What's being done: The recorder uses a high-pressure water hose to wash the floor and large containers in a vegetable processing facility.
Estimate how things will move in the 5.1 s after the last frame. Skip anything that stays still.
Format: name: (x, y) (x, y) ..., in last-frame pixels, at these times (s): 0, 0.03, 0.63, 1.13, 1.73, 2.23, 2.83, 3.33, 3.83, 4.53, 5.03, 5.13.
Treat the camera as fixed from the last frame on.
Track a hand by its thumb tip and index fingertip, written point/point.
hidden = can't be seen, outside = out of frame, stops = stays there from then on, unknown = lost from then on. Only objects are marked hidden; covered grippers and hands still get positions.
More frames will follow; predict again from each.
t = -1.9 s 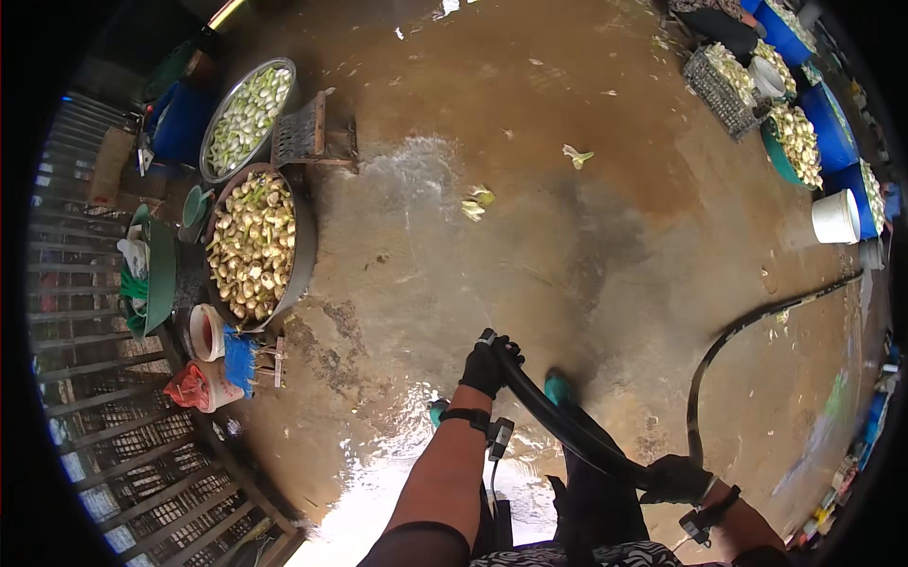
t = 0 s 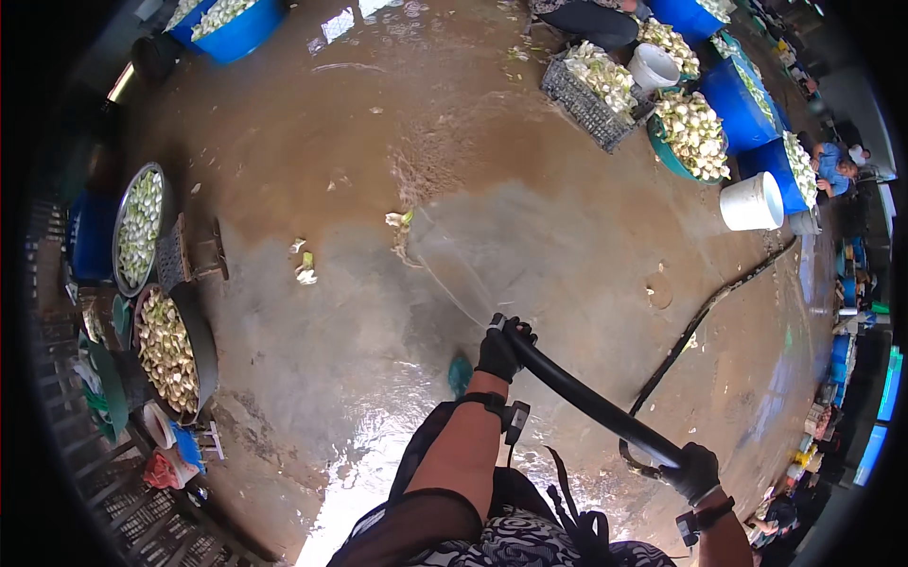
black water hose: (596, 407) (595, 402) (543, 345) (548, 364) (527, 344) (636, 392) (661, 348) (634, 245) (657, 215) (664, 181) (644, 135) (636, 123)
left hand: (501, 312)/(514, 321) (496, 308)/(510, 317) (425, 274)/(443, 275) (424, 303)/(441, 307) (389, 269)/(408, 270) (590, 296)/(597, 306) (599, 256)/(609, 263) (529, 178)/(543, 183) (571, 147)/(583, 153) (588, 125)/(595, 129) (576, 86)/(582, 92) (573, 78)/(579, 83)
right hand: (665, 468)/(681, 463) (663, 464)/(679, 457) (629, 400)/(643, 391) (625, 409)/(637, 398) (611, 394)/(625, 381) (680, 483)/(695, 479) (702, 431)/(715, 428) (702, 313)/(715, 308) (725, 294)/(736, 292) (721, 247)/(730, 247) (704, 198)/(716, 198) (697, 186)/(709, 188)

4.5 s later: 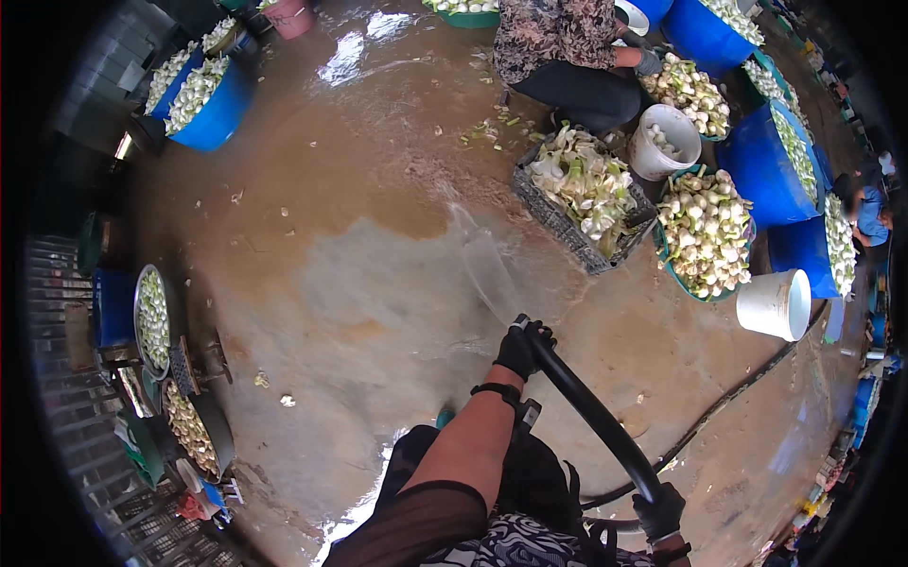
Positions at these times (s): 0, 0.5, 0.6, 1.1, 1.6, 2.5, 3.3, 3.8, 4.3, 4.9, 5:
black water hose: (596, 417) (579, 369) (572, 352) (510, 292) (429, 256) (488, 290) (420, 314) (477, 324) (467, 309) (482, 321) (467, 319)
left hand: (527, 316)/(534, 324) (515, 261)/(523, 269) (514, 245)/(521, 254) (420, 228)/(435, 230) (333, 222)/(347, 219) (379, 253)/(389, 252) (292, 274)/(305, 273) (358, 237)/(357, 236) (385, 193)/(384, 195) (353, 211)/(353, 215) (318, 236)/(319, 237)
right hand: (635, 499)/(650, 496) (620, 471)/(639, 470) (611, 464)/(631, 463) (590, 369)/(612, 363) (528, 314)/(551, 298) (634, 332)/(646, 304) (539, 359)/(552, 335) (495, 361)/(507, 338) (487, 338)/(493, 323) (498, 349)/(507, 339) (497, 356)/(503, 338)

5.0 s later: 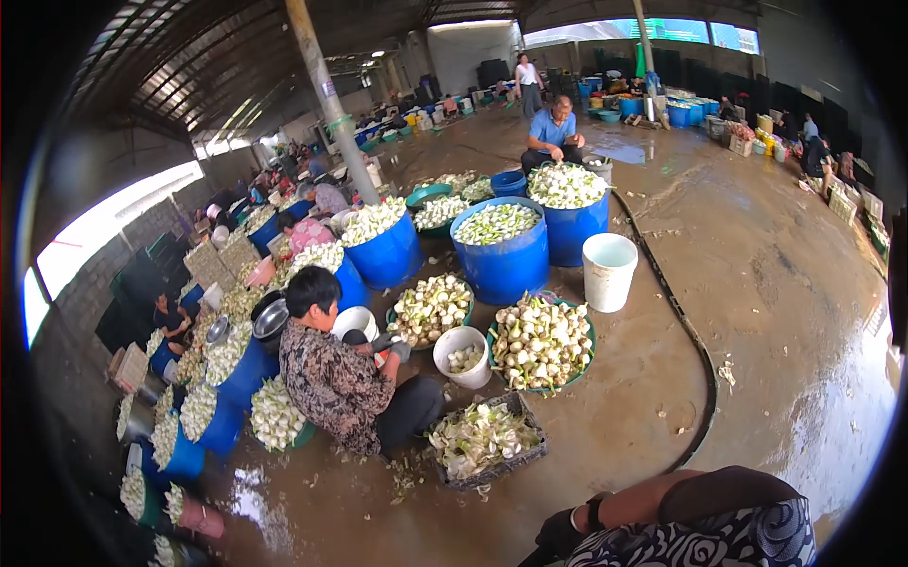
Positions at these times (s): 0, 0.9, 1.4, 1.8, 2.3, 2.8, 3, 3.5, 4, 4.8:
black water hose: (533, 560) outside outside outside (323, 530) (293, 532) (291, 531) (273, 538) (267, 550) outside
left hand: outside outside outside (321, 549)/(332, 547) (244, 490)/(250, 491) (237, 486)/(244, 489) (236, 486)/(243, 489) (214, 497)/(221, 498) (210, 513)/(217, 515) (216, 549)/(221, 550)
right hand: (557, 554)/(550, 546) (579, 557)/(570, 543) (618, 551)/(617, 523) outside/(556, 557) (405, 549)/(414, 534) (357, 563)/(374, 550) (361, 564)/(373, 550) (334, 566)/(348, 554) outside/(332, 560) outside/(337, 560)

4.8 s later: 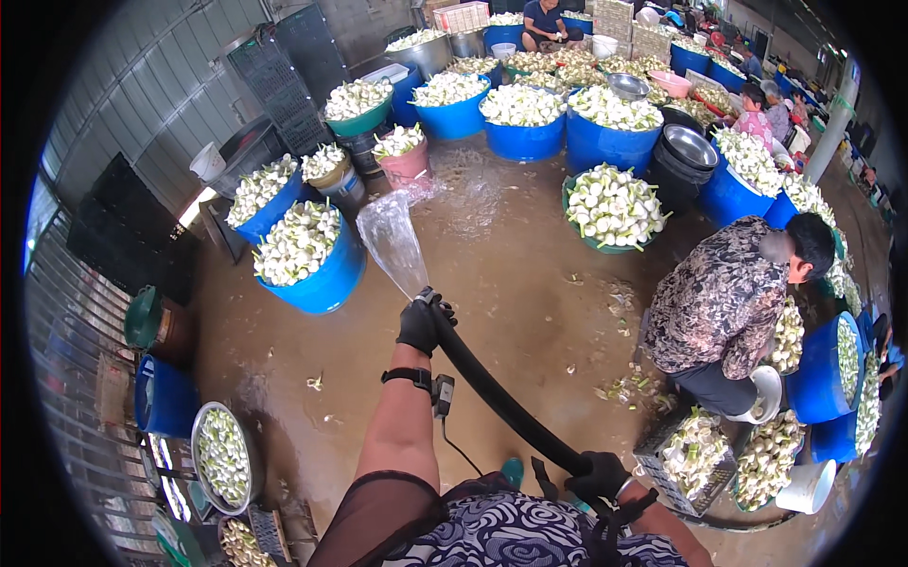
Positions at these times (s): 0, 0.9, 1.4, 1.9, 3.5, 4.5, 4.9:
black water hose: (497, 400) (502, 408) (556, 403) (570, 412) (581, 436) (555, 396) (543, 387)
left hand: (432, 290)/(439, 296) (447, 298)/(452, 304) (545, 275)/(545, 286) (568, 283)/(567, 292) (567, 318)/(572, 326) (519, 265)/(524, 272) (502, 252)/(508, 261)
right hand: (568, 485)/(579, 472) (568, 496)/(578, 480) (578, 510)/(588, 498) (587, 507)/(597, 500) (593, 528)/(606, 527) (584, 493)/(600, 482) (580, 484)/(595, 472)

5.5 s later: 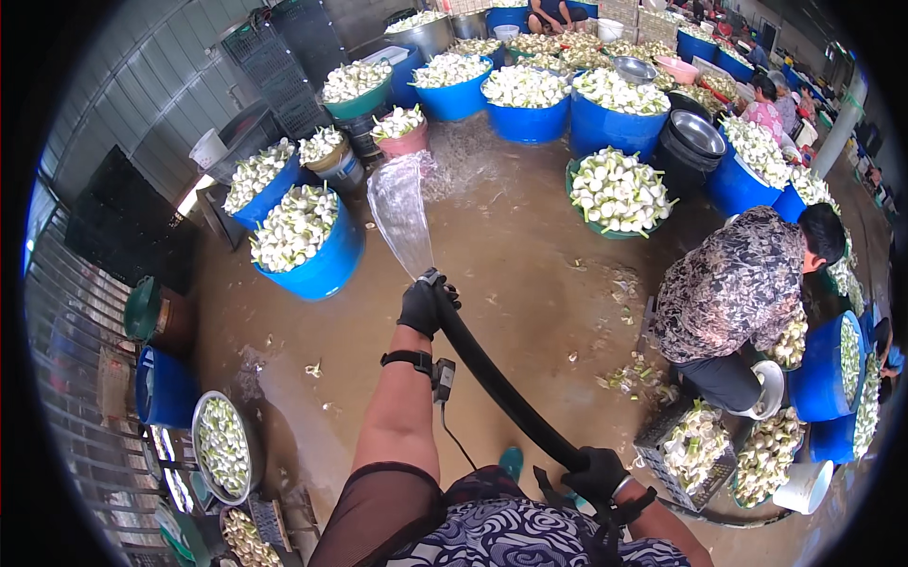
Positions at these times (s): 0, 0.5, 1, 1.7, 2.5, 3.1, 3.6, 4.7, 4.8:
black water hose: (501, 390) (489, 399) (510, 408) (500, 428) (550, 529) (517, 527) (492, 530) (438, 497) (448, 508)
left hand: (436, 271)/(442, 279) (420, 283)/(426, 289) (450, 292)/(455, 298) (444, 294)/(456, 298) (471, 320)/(478, 327) (451, 325)/(460, 330) (441, 339)/(448, 346) (392, 346)/(403, 355) (400, 345)/(413, 354)
right hand: (564, 480)/(577, 465) (559, 482)/(569, 468) (568, 495)/(580, 481) (562, 524)/(559, 499) outside/(584, 559) outside outside outside outside

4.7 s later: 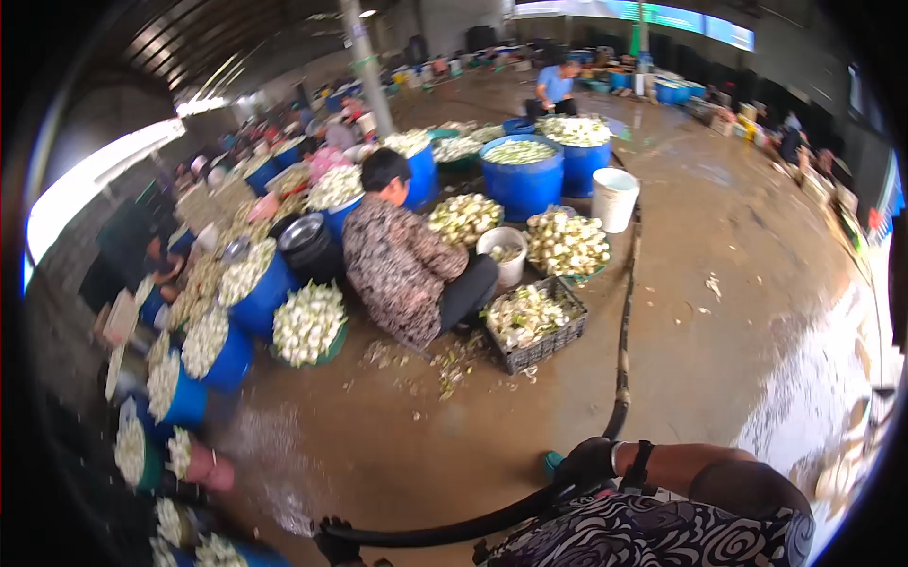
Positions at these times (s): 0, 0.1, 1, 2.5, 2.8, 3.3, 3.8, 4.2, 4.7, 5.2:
black water hose: (457, 532) (470, 526) (462, 527) (281, 428) (250, 426) (232, 419) (214, 412) (201, 417) stops
left hand: (321, 521)/(331, 517) (322, 515)/(333, 509) (326, 506)/(340, 504) (221, 408)/(228, 406) (209, 408)/(213, 409) (196, 402)/(201, 402) (179, 408)/(184, 409) (170, 413)/(177, 414) (167, 413)/(172, 414) (169, 406)/(175, 409)
right hand: (585, 489)/(575, 477) (593, 488)/(586, 474) (609, 497)/(607, 477) (362, 444)/(373, 431) (312, 441)/(326, 428) (287, 425)/(295, 417) (249, 408)/(261, 408) (230, 410)/(237, 410) (231, 412)/(236, 410) (239, 416)/(246, 414)

